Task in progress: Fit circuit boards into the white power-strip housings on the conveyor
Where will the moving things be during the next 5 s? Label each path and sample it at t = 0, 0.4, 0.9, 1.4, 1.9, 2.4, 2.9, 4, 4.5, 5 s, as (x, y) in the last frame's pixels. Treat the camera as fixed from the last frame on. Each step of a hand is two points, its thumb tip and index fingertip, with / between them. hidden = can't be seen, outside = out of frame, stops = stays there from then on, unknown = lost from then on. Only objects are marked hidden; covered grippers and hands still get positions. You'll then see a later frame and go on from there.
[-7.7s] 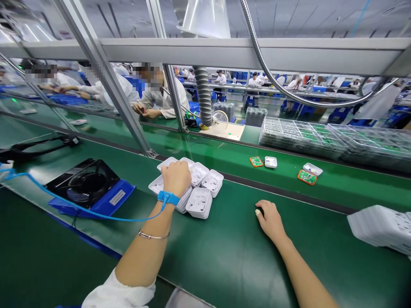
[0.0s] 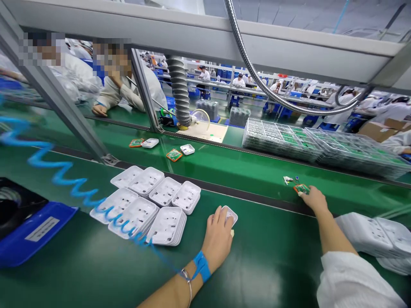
white plastic housing: (229, 216) (229, 214) (220, 209) (217, 214) (217, 214) (217, 214) (217, 214) (217, 214) (220, 212) (236, 229)
green circuit board in orange frame: (302, 190) (289, 186) (261, 243) (251, 283) (260, 285) (269, 283) (257, 287) (249, 293) (235, 272) (237, 285)
left hand: (227, 231)/(234, 221) (225, 228)/(233, 218) (221, 222)/(224, 213) (238, 239)/(239, 237) (256, 237)/(257, 238) (262, 241)/(261, 238) (246, 246)/(250, 241) (241, 247)/(246, 248) (214, 208)/(216, 203) (225, 222)/(231, 214)
right hand: (300, 191)/(307, 187) (286, 188)/(297, 190) (268, 241)/(272, 243) (249, 219)/(249, 221) (274, 232)/(271, 229) (254, 215)/(251, 212) (262, 243)/(256, 244) (253, 245)/(249, 250) (247, 229)/(253, 231) (245, 237)/(241, 232)

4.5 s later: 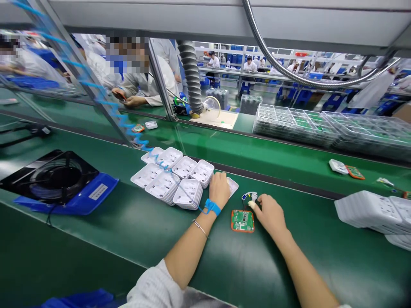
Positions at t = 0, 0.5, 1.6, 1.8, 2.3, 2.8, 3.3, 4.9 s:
white plastic housing: (230, 186) (243, 198) (245, 206) (244, 206) (242, 207) (240, 201) (243, 208) (234, 136)
green circuit board in orange frame: (243, 221) (243, 221) (263, 209) (261, 207) (261, 209) (252, 200) (254, 208) (225, 142)
left hand: (225, 182)/(226, 179) (234, 194)/(240, 188) (243, 197)/(246, 197) (242, 198)/(246, 198) (241, 198)/(245, 198) (237, 194)/(241, 192) (241, 199)/(248, 195) (243, 203)/(248, 198)
right hand: (254, 201)/(259, 202) (252, 204)/(248, 200) (249, 207)/(246, 209) (250, 205)/(248, 208) (249, 208)/(246, 210) (248, 210)/(247, 207) (250, 211)/(252, 201) unknown

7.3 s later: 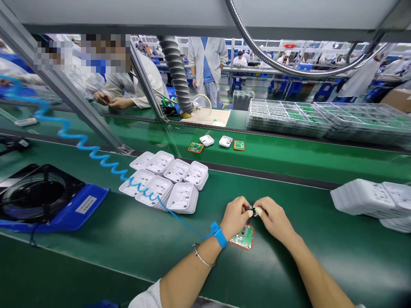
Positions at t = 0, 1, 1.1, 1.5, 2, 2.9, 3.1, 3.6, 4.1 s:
green circuit board in orange frame: (243, 236) (241, 239) (240, 237) (236, 236) (247, 239) (252, 236) (254, 234) (253, 235) (265, 215)
left hand: (249, 213)/(249, 211) (245, 212)/(245, 208) (244, 212)/(243, 205) (171, 188)/(170, 189) (175, 185)/(179, 185) (230, 202)/(235, 197) (237, 213)/(243, 199) (237, 208)/(242, 205) (238, 203)/(242, 203)
right hand: (260, 208)/(255, 211) (254, 207)/(251, 205) (257, 205)/(257, 201) (249, 206)/(256, 209) (251, 210)/(252, 212) (252, 210)/(245, 206) (255, 209)/(246, 205) (250, 208)/(248, 206) (246, 212)/(243, 213)

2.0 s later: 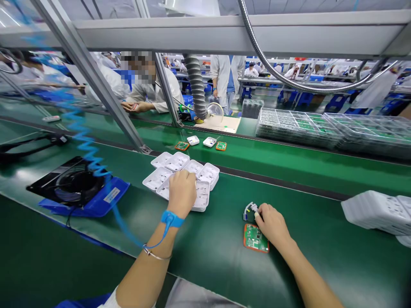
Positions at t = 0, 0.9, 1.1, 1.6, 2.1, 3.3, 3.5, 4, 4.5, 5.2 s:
green circuit board in orange frame: (256, 238) (263, 226) (264, 225) (260, 224) (269, 210) (257, 199) (261, 200) (268, 201) (269, 195) (271, 189)
white plastic housing: hidden (250, 206) (252, 207) (249, 207) (248, 208) (241, 201) (244, 204) (252, 207) (263, 209) (260, 173)
left hand: (192, 182)/(195, 182) (240, 203)/(244, 199) (246, 213)/(252, 201) (247, 209)/(251, 206) (247, 204)/(251, 205) (240, 199)/(244, 196) (241, 201)/(247, 197) (244, 203)/(250, 198) (249, 207)/(259, 203) (242, 198)/(245, 193)
right hand: (259, 213)/(260, 215) (260, 212)/(253, 208) (264, 212)/(254, 207) (259, 210)/(257, 208) (255, 213)/(251, 215) (253, 214)/(252, 213) (253, 215)/(251, 213) (253, 215)/(256, 215) (256, 218)/(253, 204) (262, 180)/(263, 177)

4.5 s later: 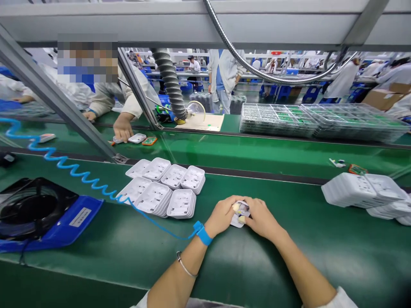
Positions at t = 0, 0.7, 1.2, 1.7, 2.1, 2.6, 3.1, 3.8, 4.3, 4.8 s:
green circuit board in orange frame: (251, 194) (253, 187) (232, 137) stops
white plastic housing: (240, 214) (241, 171) (239, 130) stops
green circuit board in orange frame: (358, 170) (358, 170) (358, 170) (307, 145) (252, 143) (244, 190) (248, 198) (241, 200) (238, 202) (242, 202)
left hand: (236, 207)/(246, 201) (229, 198)/(232, 192) (240, 210)/(246, 207) (239, 208)/(246, 206) (236, 204)/(241, 196) (241, 212)/(240, 209) (244, 207)/(244, 206) (246, 212)/(246, 211) (244, 214)/(246, 215) (243, 207)/(242, 209)
right hand: (245, 216)/(240, 202) (248, 176)/(248, 173) (282, 164)/(286, 162) (296, 159)/(296, 159) (260, 181)/(256, 180) (262, 208)/(259, 206) (258, 209)/(253, 208) (255, 211)/(250, 212) (253, 213)/(249, 216) (252, 208)/(250, 203)

